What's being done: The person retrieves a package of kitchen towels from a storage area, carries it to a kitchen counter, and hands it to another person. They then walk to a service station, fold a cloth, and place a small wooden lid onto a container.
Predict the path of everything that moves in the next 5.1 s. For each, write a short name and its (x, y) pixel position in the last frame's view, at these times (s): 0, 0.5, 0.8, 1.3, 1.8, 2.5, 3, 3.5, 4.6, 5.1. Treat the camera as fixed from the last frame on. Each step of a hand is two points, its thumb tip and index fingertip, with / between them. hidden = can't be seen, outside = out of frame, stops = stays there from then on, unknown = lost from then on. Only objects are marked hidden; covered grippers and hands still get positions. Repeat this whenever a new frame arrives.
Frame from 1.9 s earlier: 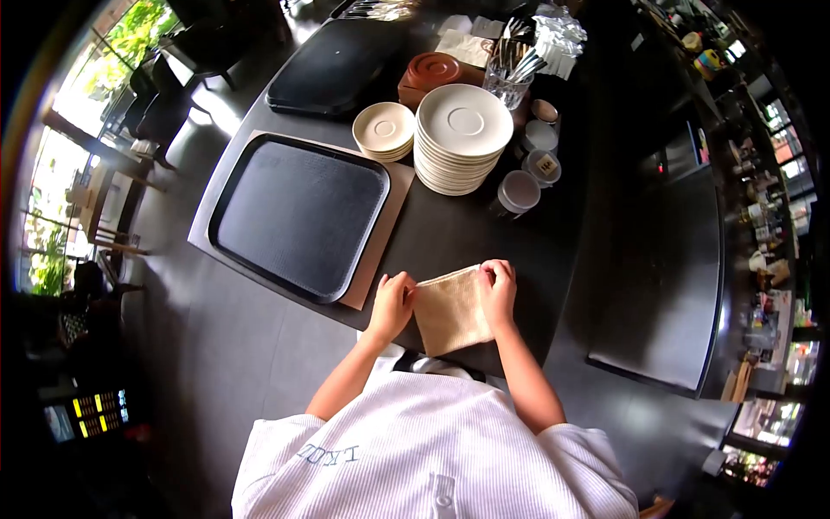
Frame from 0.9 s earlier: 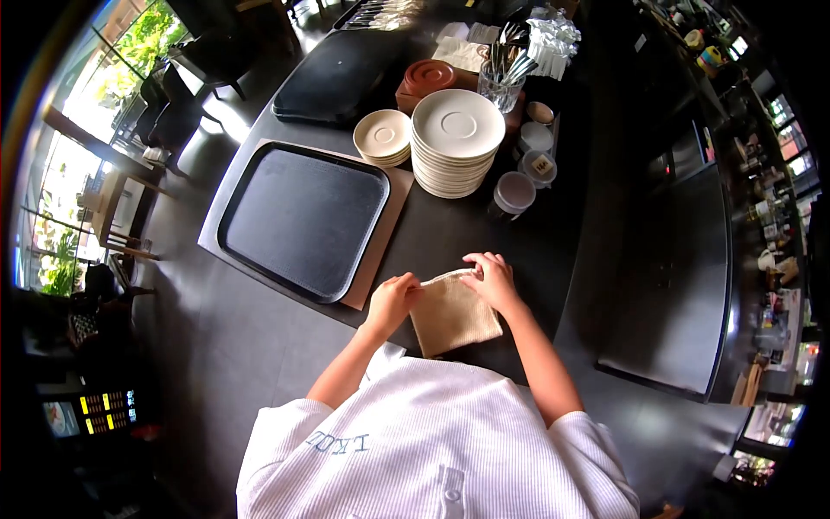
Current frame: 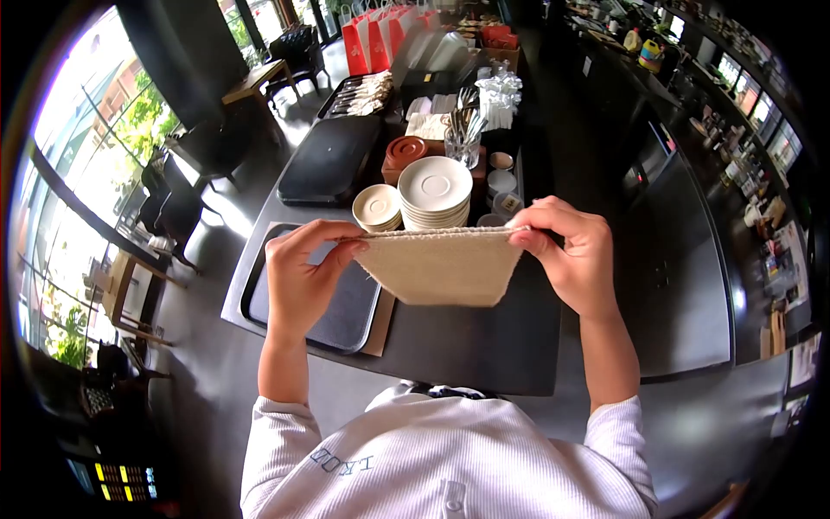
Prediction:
beige cloth: (441, 266) (419, 256) (437, 304) (477, 337) (492, 340) (496, 339) (495, 340) (504, 329) (510, 297) (514, 295)
left hand: (360, 244)/(358, 232) (359, 241)/(360, 233) (426, 365)/(428, 358) (466, 369)/(470, 361) (458, 287)/(457, 279) (463, 286)/(464, 279) (466, 286)/(464, 279) (460, 282)/(459, 275) (429, 290)/(429, 283) (421, 282)/(421, 275)
right hand: (507, 237)/(513, 229) (468, 243)/(467, 241) (497, 324)/(497, 317) (544, 361)/(545, 361) (558, 350)/(562, 346) (560, 349)/(565, 349) (551, 350)/(566, 342) (559, 334)/(565, 333) (582, 315)/(584, 311) (584, 321)/(587, 316)

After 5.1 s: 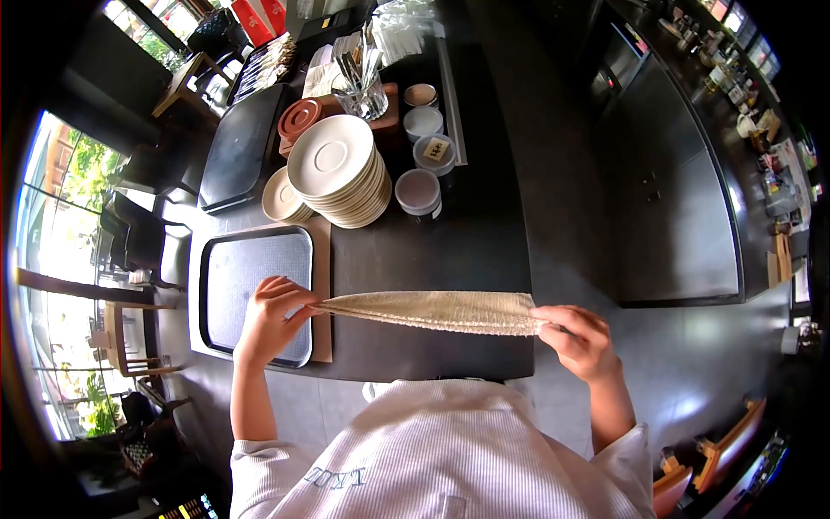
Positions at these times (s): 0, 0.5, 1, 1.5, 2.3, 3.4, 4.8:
beige cloth: (431, 311) (433, 311) (449, 324) (457, 356) (429, 308) (421, 308) (421, 311)
left hand: (318, 310)/(314, 303) (318, 315)/(313, 307) (328, 344)/(323, 335) (341, 371)/(332, 362) (361, 357)/(361, 350) (394, 314)/(366, 278) (368, 336)/(373, 321)
right hand: (540, 331)/(542, 328) (541, 326)/(548, 321) (558, 314)/(569, 312) (561, 328)/(567, 319) (511, 339)/(508, 336) (460, 291)/(486, 257) (490, 317)/(509, 317)

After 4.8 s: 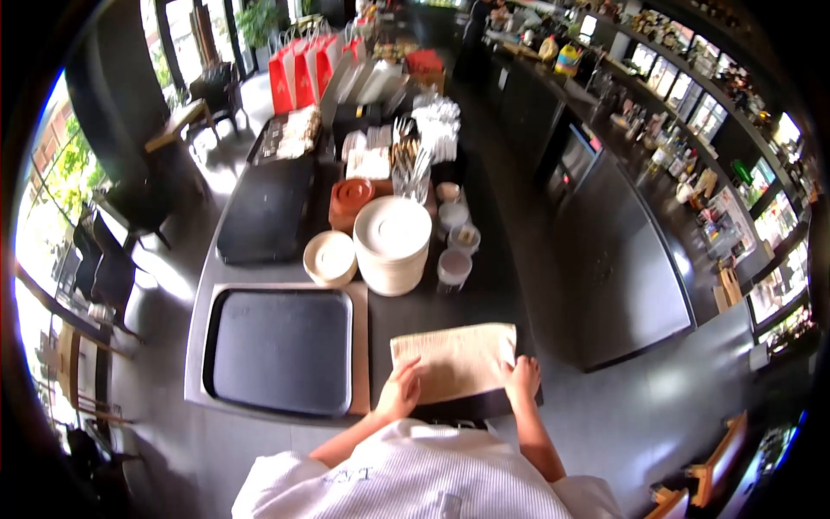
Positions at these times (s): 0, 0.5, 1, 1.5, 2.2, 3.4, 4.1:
beige cloth: (455, 362) (441, 362) (429, 362) (430, 362) (427, 362) (432, 377) (425, 362)
left hand: (416, 382)/(424, 367) (390, 362)/(401, 362) (400, 341)/(395, 346) (411, 340)/(402, 337) (400, 336)/(395, 338) (428, 361)/(421, 330) (431, 377)/(428, 349)
right hand: (505, 365)/(519, 363) (478, 360)/(482, 348) (429, 401)/(428, 383) (424, 398)/(426, 388) (410, 395)/(415, 395) (431, 356)/(442, 324) (423, 365)/(435, 337)

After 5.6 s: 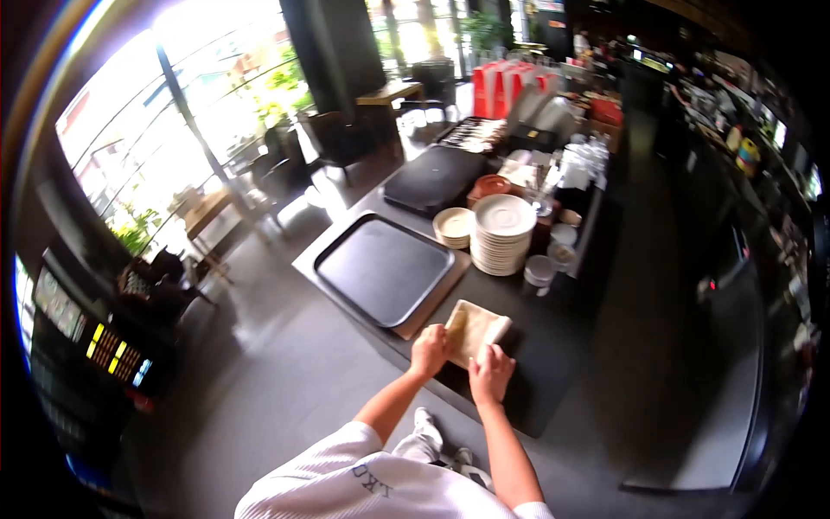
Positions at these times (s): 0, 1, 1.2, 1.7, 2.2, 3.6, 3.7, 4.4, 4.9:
beige cloth: (472, 333) (493, 351) (495, 351) (493, 348) (495, 351) (499, 353) (500, 353) (487, 335) (487, 335)
left hand: (447, 338)/(444, 333) (454, 342)/(456, 325) (460, 352)/(472, 331) (471, 365)/(480, 336) (472, 366)/(482, 334) (471, 355)/(473, 326) (470, 353)/(473, 325) (448, 353)/(460, 336) (373, 253)/(369, 234)
right hand: (476, 360)/(489, 345) (527, 368)/(548, 348) (523, 376)/(535, 357) (502, 359)/(523, 334) (489, 347)/(516, 321) (514, 384)/(528, 363) (518, 383)/(532, 363) (532, 379)/(543, 364) (416, 296)/(418, 285)

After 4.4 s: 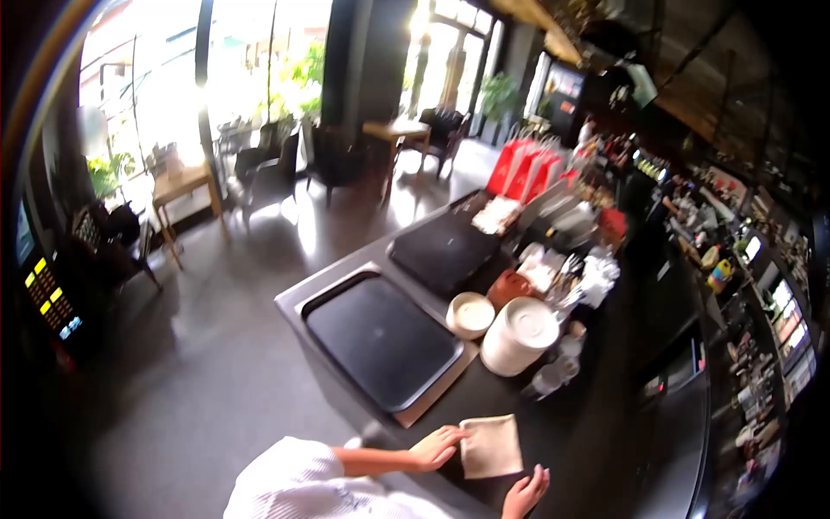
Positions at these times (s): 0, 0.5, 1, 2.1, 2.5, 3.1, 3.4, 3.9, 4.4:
left hand: (453, 449)/(466, 434) (374, 321)/(373, 298) (381, 306)/(377, 287) (389, 314)/(393, 294) (408, 337)/(416, 317) stops
right hand: (527, 477)/(539, 466) (427, 388)/(430, 376) (389, 372)/(397, 359) (384, 363)/(401, 350) (390, 360)/(408, 348) (392, 361)/(407, 350) (418, 337)/(429, 324) (495, 274)/(529, 265) (497, 284)/(533, 275)

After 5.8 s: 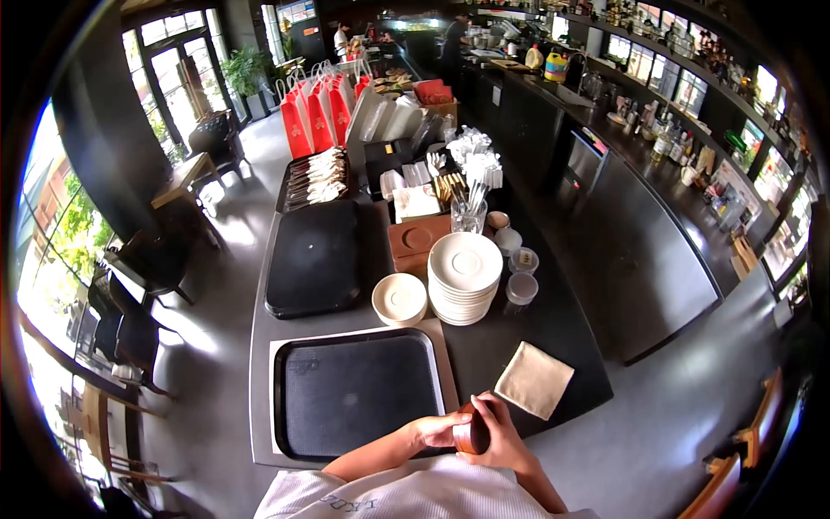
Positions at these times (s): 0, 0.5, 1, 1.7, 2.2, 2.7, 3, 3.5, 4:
stack of round reddish wooden lids: (468, 431) (473, 389) (491, 362) (485, 367) (486, 367) (490, 369) (494, 369) (524, 402) (523, 417)
left hand: (467, 416)/(490, 406) (489, 402)/(470, 363) (507, 371)/(484, 346) (506, 376)/(482, 342) (504, 378)/(482, 342) (504, 381)/(477, 343) (517, 389)/(465, 346) (524, 440)/(514, 375) (512, 448)/(533, 406)
right hand: (461, 454)/(474, 399) (478, 418)/(486, 362) (483, 371)/(488, 341) (479, 359)/(478, 342) (480, 361)/(481, 341) (486, 364)/(484, 342) (518, 344)/(511, 314) (549, 368)/(514, 354) (537, 397)/(503, 382)

